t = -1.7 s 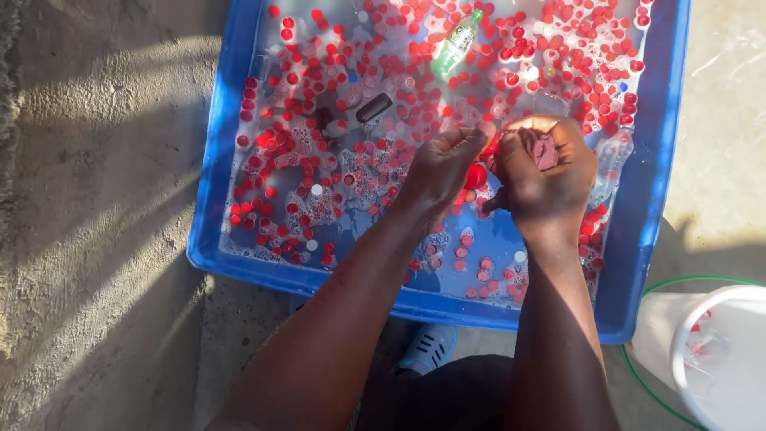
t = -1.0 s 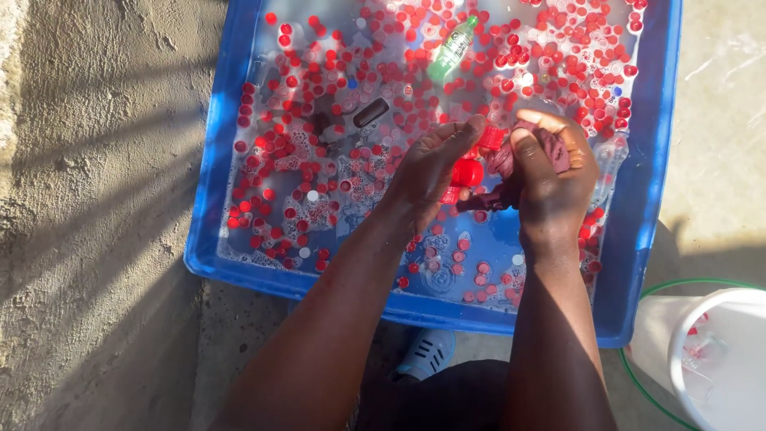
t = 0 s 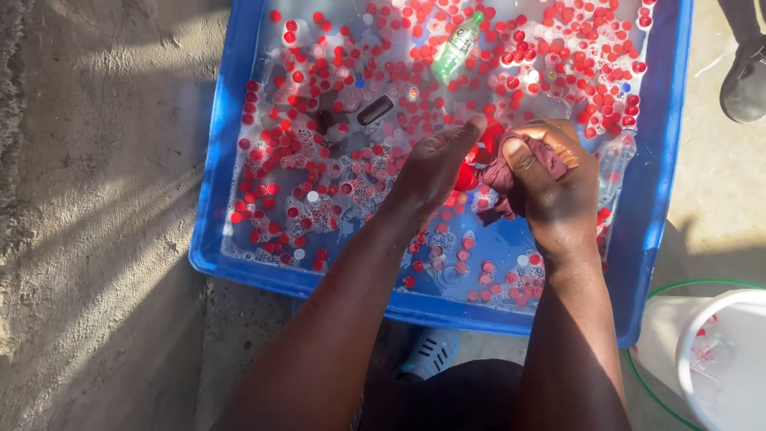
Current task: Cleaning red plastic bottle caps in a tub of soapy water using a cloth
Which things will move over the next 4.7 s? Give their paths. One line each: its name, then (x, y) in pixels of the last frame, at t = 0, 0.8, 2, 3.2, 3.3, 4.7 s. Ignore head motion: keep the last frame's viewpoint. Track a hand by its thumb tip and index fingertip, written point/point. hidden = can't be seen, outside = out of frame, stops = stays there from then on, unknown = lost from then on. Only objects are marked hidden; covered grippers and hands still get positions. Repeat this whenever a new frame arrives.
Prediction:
maroon cloth: (517, 171) (548, 154) (512, 201) (447, 198) (459, 181) (381, 207)
handful of red bottle caps: (469, 170) (477, 179) (445, 173) (389, 73) (396, 82) hidden
left hand: (472, 115)/(482, 137) (480, 132)/(499, 129) (437, 133)/(464, 135) (366, 65)/(393, 86) (378, 57)/(393, 71) (492, 134)/(501, 145)
right hand: (511, 138)/(508, 133) (571, 121)/(562, 127) (497, 171)/(493, 178) (474, 168)/(471, 172) (472, 145)/(473, 144) (370, 222)/(388, 198)

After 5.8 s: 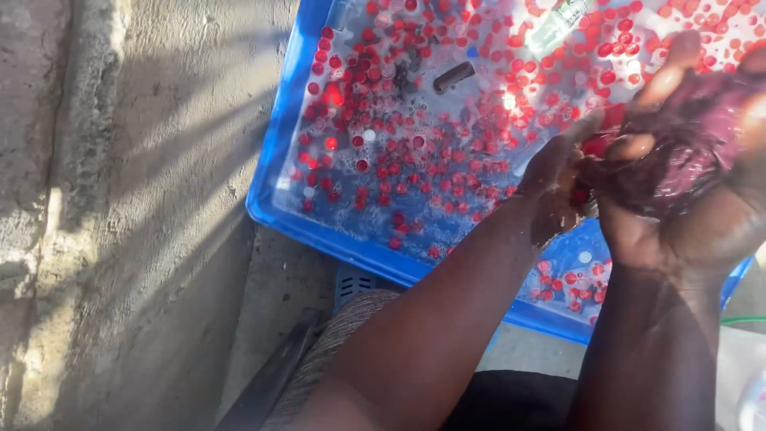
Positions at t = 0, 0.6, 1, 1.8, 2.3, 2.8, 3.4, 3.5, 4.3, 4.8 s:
maroon cloth: (680, 146) outside (672, 176) (721, 134) (743, 142) (760, 164) (695, 157) (693, 158) (663, 84) (721, 158)
handful of red bottle caps: (595, 150) (591, 149) (588, 149) (621, 146) (621, 153) (636, 142) (605, 137) (610, 149) (596, 117) (620, 150)
left hand: (609, 111)/(640, 130) (593, 166)/(608, 153) (604, 105)/(600, 107) (666, 107)/(631, 95) (653, 110)/(649, 99) (665, 127)/(658, 97) (627, 97)/(608, 105) (641, 108)/(623, 107) (618, 70)/(620, 74) (655, 104)/(649, 114)
right hand: (758, 110)/(755, 68) (751, 99)/(715, 115) (751, 112)/(680, 91) (668, 142)/outside (735, 136)/(735, 129) (743, 145)/(732, 113) outside/(699, 102) outside/(716, 102) (706, 143)/(696, 146) (741, 140)/(753, 139)

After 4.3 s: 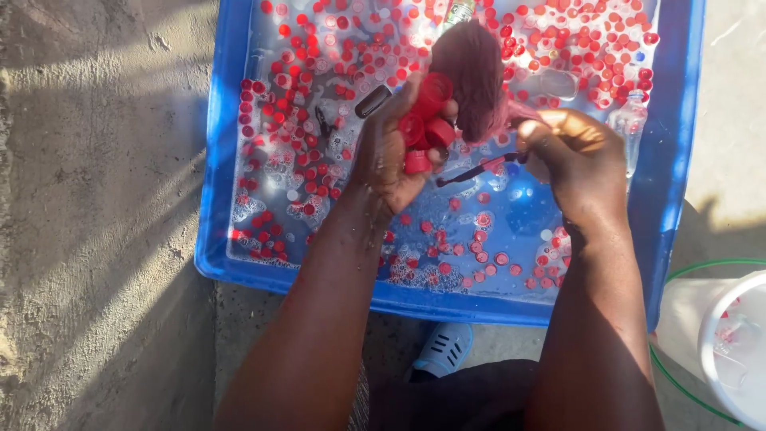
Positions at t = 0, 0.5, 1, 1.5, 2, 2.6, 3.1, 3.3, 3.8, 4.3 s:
maroon cloth: (474, 84) (525, 140) (464, 194) (476, 187) (467, 192) (480, 184) (476, 190) (489, 180) (478, 184) (494, 179)
handful of red bottle caps: (425, 125) (460, 148) (454, 153) (455, 161) (449, 150) (450, 155) (451, 157) (458, 158) (454, 161) (448, 148)
left hand: (414, 84)/(441, 82) (457, 105)/(484, 110) (471, 110)/(464, 116) (463, 114)/(468, 131) (469, 102)/(472, 109) (471, 109)/(475, 113) (466, 108)/(470, 117) (483, 112)/(486, 104) (466, 99)/(486, 120) (432, 89)/(474, 100)
right hand: (524, 127)/(519, 131) (532, 122)/(543, 118) (462, 145)/(464, 139) (475, 129)/(476, 143) (481, 118)/(486, 146) (525, 88)/(486, 156) (498, 108)/(488, 160) (521, 106)/(495, 150) (474, 124)/(475, 149) (510, 122)/(492, 131)

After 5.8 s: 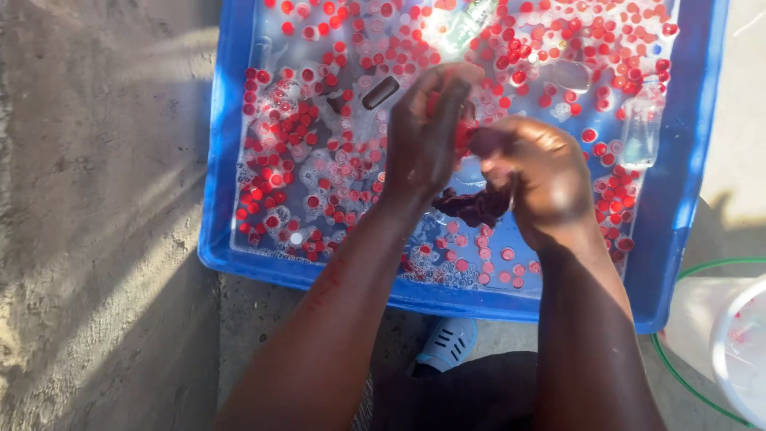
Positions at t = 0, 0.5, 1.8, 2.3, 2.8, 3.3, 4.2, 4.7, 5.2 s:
maroon cloth: (481, 199) (457, 197) (467, 185) (471, 193) (457, 194) (453, 192) (505, 155) (474, 190) (494, 187)
handful of red bottle caps: (461, 129) (443, 111) (442, 124) (442, 124) (435, 116) (441, 117) (470, 147) (468, 130) (477, 137)
left hand: (463, 77)/(481, 78) (443, 66)/(454, 82) (431, 64)/(473, 77) (429, 70)/(472, 77) (392, 64)/(439, 58) (418, 63)/(455, 57) (488, 108)/(504, 95) (492, 105)/(500, 93) (482, 81)/(503, 102)
right hand: (486, 163)/(483, 146) (453, 175)/(438, 131) (461, 143)/(467, 135) (471, 137)/(464, 143) (443, 142)/(457, 150) (431, 169)/(449, 150) (499, 135)/(515, 139) (489, 131)/(485, 119) (504, 118)/(505, 117)

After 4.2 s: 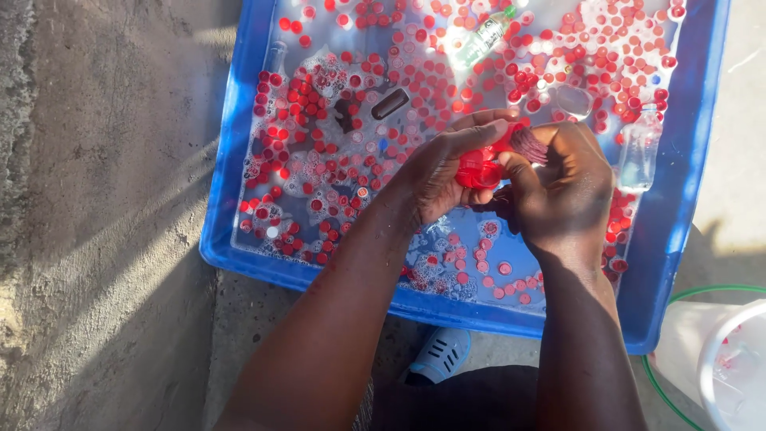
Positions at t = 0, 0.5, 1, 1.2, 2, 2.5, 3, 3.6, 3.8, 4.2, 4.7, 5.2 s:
maroon cloth: (515, 174) (483, 205) (502, 203) (499, 204) (503, 198) (484, 200) (498, 210) (531, 205) (535, 203) (500, 214) (500, 215) (520, 203)
handful of red bottle caps: (481, 164) (481, 148) (489, 154) (492, 149) (482, 145) (467, 130) (472, 137) (506, 160) (498, 162) stops
left hand: (501, 128)/(515, 117) (505, 126)/(512, 115) (497, 104)/(513, 124) (514, 121)/(511, 112) (485, 105)/(502, 120) (441, 96)/(496, 92) (446, 89)/(494, 88) (486, 110)/(521, 116) (519, 126)/(532, 110) (509, 122)/(519, 116) (515, 133)/(524, 124) (504, 111)/(516, 131)
right hand: (510, 154)/(525, 159) (501, 150)/(498, 138) (515, 139)/(516, 138) (520, 140)/(517, 129) (523, 134)/(529, 134) (474, 170)/(478, 157) (513, 150)/(510, 134) (547, 156)/(561, 156) (557, 133)/(573, 155) (519, 150)/(525, 131) (528, 143)/(515, 151) (520, 145)/(552, 132)

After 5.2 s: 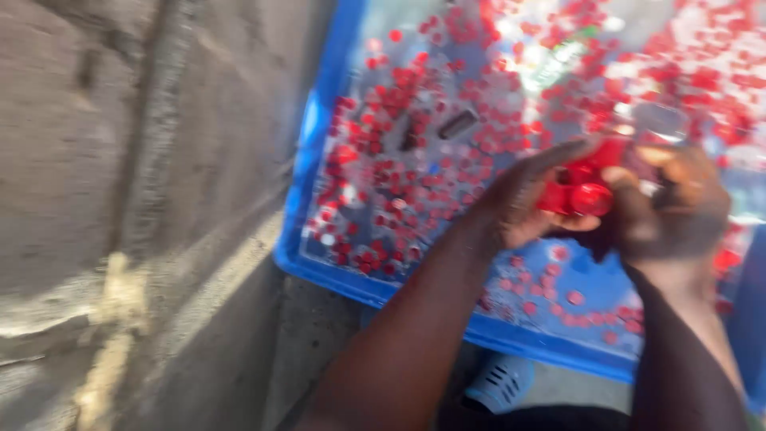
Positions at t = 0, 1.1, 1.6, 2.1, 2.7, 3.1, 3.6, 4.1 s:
maroon cloth: (604, 230) (588, 225) (591, 226) (592, 232) (583, 232) (577, 237) (593, 229) (584, 227)
handful of red bottle caps: (579, 186) (568, 192) (558, 190) (569, 185) stops
left hand: (593, 139)/(603, 157) (588, 141)/(593, 160) (590, 141)/(585, 162) (602, 132)/(604, 137) (597, 146)/(598, 148) (593, 138)/(589, 171) (601, 149)/(600, 157) (582, 133)/(596, 155)
right hand: (607, 171)/(644, 159) (593, 181)/(598, 171) (606, 178)/(600, 174) (611, 180)/(611, 171) (589, 187)/(590, 174) (596, 184)/(598, 175) (596, 184)/(592, 160) (605, 170)/(585, 187)

